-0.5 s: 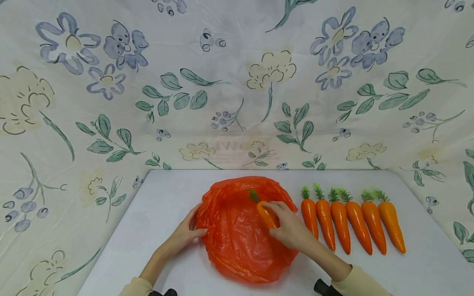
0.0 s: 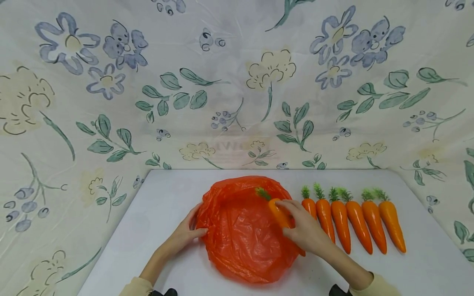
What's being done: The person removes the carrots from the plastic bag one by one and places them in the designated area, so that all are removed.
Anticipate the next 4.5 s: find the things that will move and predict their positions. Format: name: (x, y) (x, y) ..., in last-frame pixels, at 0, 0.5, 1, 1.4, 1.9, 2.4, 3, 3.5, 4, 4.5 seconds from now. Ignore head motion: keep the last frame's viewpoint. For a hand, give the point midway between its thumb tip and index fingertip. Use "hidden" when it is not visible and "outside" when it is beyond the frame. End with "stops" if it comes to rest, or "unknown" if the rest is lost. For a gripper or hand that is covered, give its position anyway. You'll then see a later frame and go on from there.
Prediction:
orange toy carrot with green top: (282, 218) (296, 221) (294, 226) (305, 214) (327, 207) (352, 206) (380, 209) (402, 214) (409, 222) (407, 224)
right hand: (266, 215) (278, 214) (276, 221) (289, 208) (313, 198) (336, 195) (363, 199) (390, 205) (397, 215) (394, 219)

